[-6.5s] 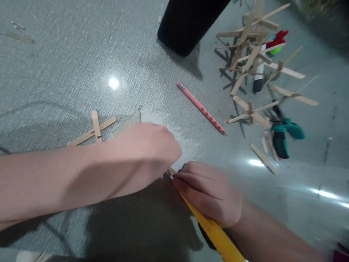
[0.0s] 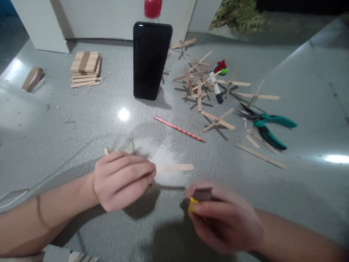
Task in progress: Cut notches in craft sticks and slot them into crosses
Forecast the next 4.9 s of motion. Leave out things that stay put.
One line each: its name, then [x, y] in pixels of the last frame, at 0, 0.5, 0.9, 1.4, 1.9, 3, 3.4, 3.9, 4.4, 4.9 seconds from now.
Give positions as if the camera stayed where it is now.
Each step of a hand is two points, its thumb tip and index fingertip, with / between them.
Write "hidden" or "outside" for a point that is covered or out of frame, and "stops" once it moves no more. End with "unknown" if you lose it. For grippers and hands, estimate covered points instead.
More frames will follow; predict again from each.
yellow and black utility knife: [197, 199] [198, 189] [187, 184] [188, 181] [215, 179] [196, 191] [189, 187] [187, 183] [195, 171] [184, 193]
wooden craft stick: [162, 168] [154, 148] [151, 148] [151, 152] [157, 152] [160, 157] [160, 156] [160, 155] [160, 158] [160, 160]
left hand: [150, 172]/[147, 181] [156, 158]/[157, 152] [154, 158]/[148, 130] [150, 150]/[147, 150] [146, 152]/[152, 153] [153, 166]/[157, 166] [155, 168]/[157, 162] [156, 169]/[157, 167] [150, 166]/[155, 164] [154, 167]/[157, 162]
right hand: [189, 210]/[191, 209] [195, 187]/[200, 178] [186, 185]/[179, 172] [189, 175]/[185, 162] [191, 166]/[184, 153] [180, 179]/[172, 171] [176, 177]/[171, 171] [175, 177]/[170, 171] [201, 167]/[194, 152] [187, 203]/[179, 176]

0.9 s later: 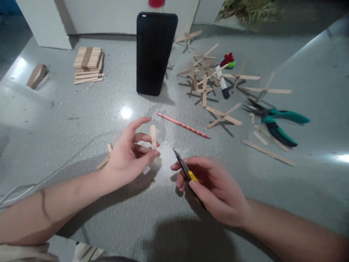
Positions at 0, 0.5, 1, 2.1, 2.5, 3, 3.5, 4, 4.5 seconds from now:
yellow and black utility knife: [191, 179] [192, 177] [220, 175] [201, 187] [193, 182] [191, 178] [199, 167] [187, 189] [180, 189]
wooden craft stick: [154, 143] [154, 148] [160, 148] [163, 153] [163, 152] [163, 151] [163, 154] stops
left hand: [157, 153]/[151, 125] [153, 146]/[150, 145] [149, 148]/[154, 150] [155, 162]/[160, 162] [158, 164]/[160, 158] [159, 165]/[160, 163] [153, 162]/[158, 160] [157, 163]/[160, 158] [157, 162]/[161, 159]
right hand: [190, 181]/[183, 167] [193, 170]/[189, 157] [195, 162]/[188, 149] [184, 175]/[176, 167] [179, 172]/[174, 166] [178, 172]/[174, 167] [206, 163]/[199, 147] [190, 199]/[182, 172] [185, 197]/[174, 171]

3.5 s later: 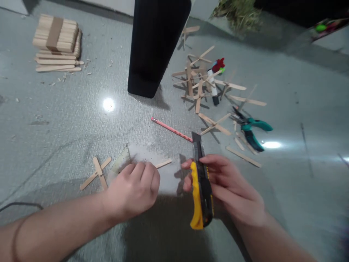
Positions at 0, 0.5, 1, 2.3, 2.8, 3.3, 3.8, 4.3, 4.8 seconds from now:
yellow and black utility knife: [201, 186] [185, 205] [178, 205] [180, 205] [176, 201] [177, 197] [178, 195] [178, 196] [176, 192]
left hand: [148, 176]/[152, 172] [153, 177]/[155, 170] [154, 178]/[157, 173] [153, 177]/[158, 169] [155, 178]/[161, 170] [158, 175]/[158, 174] [157, 174]/[158, 174] [157, 176]/[160, 177] [158, 177]/[161, 175]
right hand: [206, 180]/[200, 164] [187, 214]/[181, 187] [182, 212]/[172, 187] [183, 212]/[173, 191] [181, 217]/[170, 195] [185, 213]/[171, 193] [184, 209]/[170, 190] [184, 210]/[171, 191] [183, 205]/[168, 186]

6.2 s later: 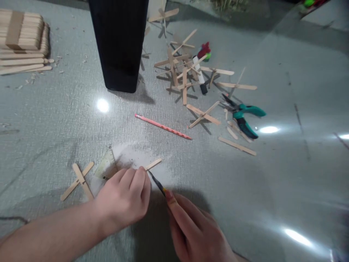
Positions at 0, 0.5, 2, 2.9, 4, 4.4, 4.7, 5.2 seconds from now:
yellow and black utility knife: [168, 198] [168, 194] [168, 199] [167, 198] [165, 193] [167, 191] [168, 190] [170, 191]
left hand: [142, 177]/[146, 173] [143, 178]/[148, 176] [143, 178]/[148, 174] [142, 176]/[148, 172] [143, 174]/[148, 173] [144, 176]/[145, 175] [141, 174]/[139, 183] [139, 172]/[137, 185]
right hand: [176, 215]/[161, 195] [173, 208]/[159, 190] [176, 216]/[161, 196] [178, 216]/[162, 194] [172, 210]/[158, 191] [173, 205]/[158, 189] [174, 206]/[161, 189] [176, 207]/[163, 192]

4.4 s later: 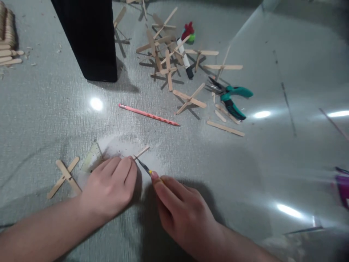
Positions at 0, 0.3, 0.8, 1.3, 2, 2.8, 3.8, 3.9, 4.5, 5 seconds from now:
yellow and black utility knife: [155, 180] [157, 179] [158, 179] [157, 180] [154, 180] [150, 176] [161, 175] [159, 178] [166, 187] [162, 194]
left hand: [130, 167]/[133, 166] [129, 165]/[128, 175] [126, 163]/[125, 177] [126, 165]/[127, 176] [129, 166]/[129, 178] [127, 164]/[127, 175] [127, 162]/[125, 169] [126, 161]/[125, 167] [134, 166]/[133, 165] [134, 165]/[129, 173]
right hand: [162, 192]/[147, 178] [162, 193]/[150, 178] [164, 194]/[152, 181] [164, 194]/[151, 177] [166, 194]/[149, 176] [160, 190]/[145, 169] [166, 188]/[155, 168] [164, 189]/[151, 168] [171, 194]/[159, 173] [168, 200]/[153, 179]

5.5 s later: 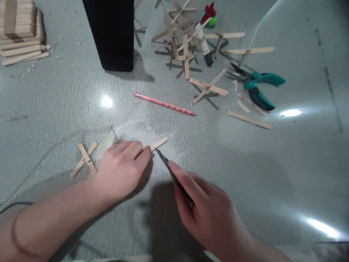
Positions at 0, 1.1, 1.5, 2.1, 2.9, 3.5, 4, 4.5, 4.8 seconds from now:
yellow and black utility knife: [177, 180] [170, 170] [174, 171] [172, 171] [170, 169] [204, 156] [187, 158] [183, 158] [180, 158]
wooden craft stick: [153, 147] [155, 142] [155, 143] [155, 143] [155, 143] [170, 164] [165, 160] stops
left hand: [148, 152]/[142, 160] [147, 154]/[146, 155] [147, 153]/[147, 153] [146, 152]/[146, 151] [146, 152]/[147, 151] [153, 165]/[151, 174] [155, 165]/[159, 164] [155, 163]/[157, 161] [153, 162]/[157, 163]
right hand: [182, 186]/[168, 164] [180, 179]/[162, 159] [179, 181]/[165, 156] [179, 180]/[164, 158] [177, 178]/[163, 157] [190, 161]/[202, 135] [176, 165]/[185, 144] [172, 170]/[182, 148] [170, 171]/[178, 148]

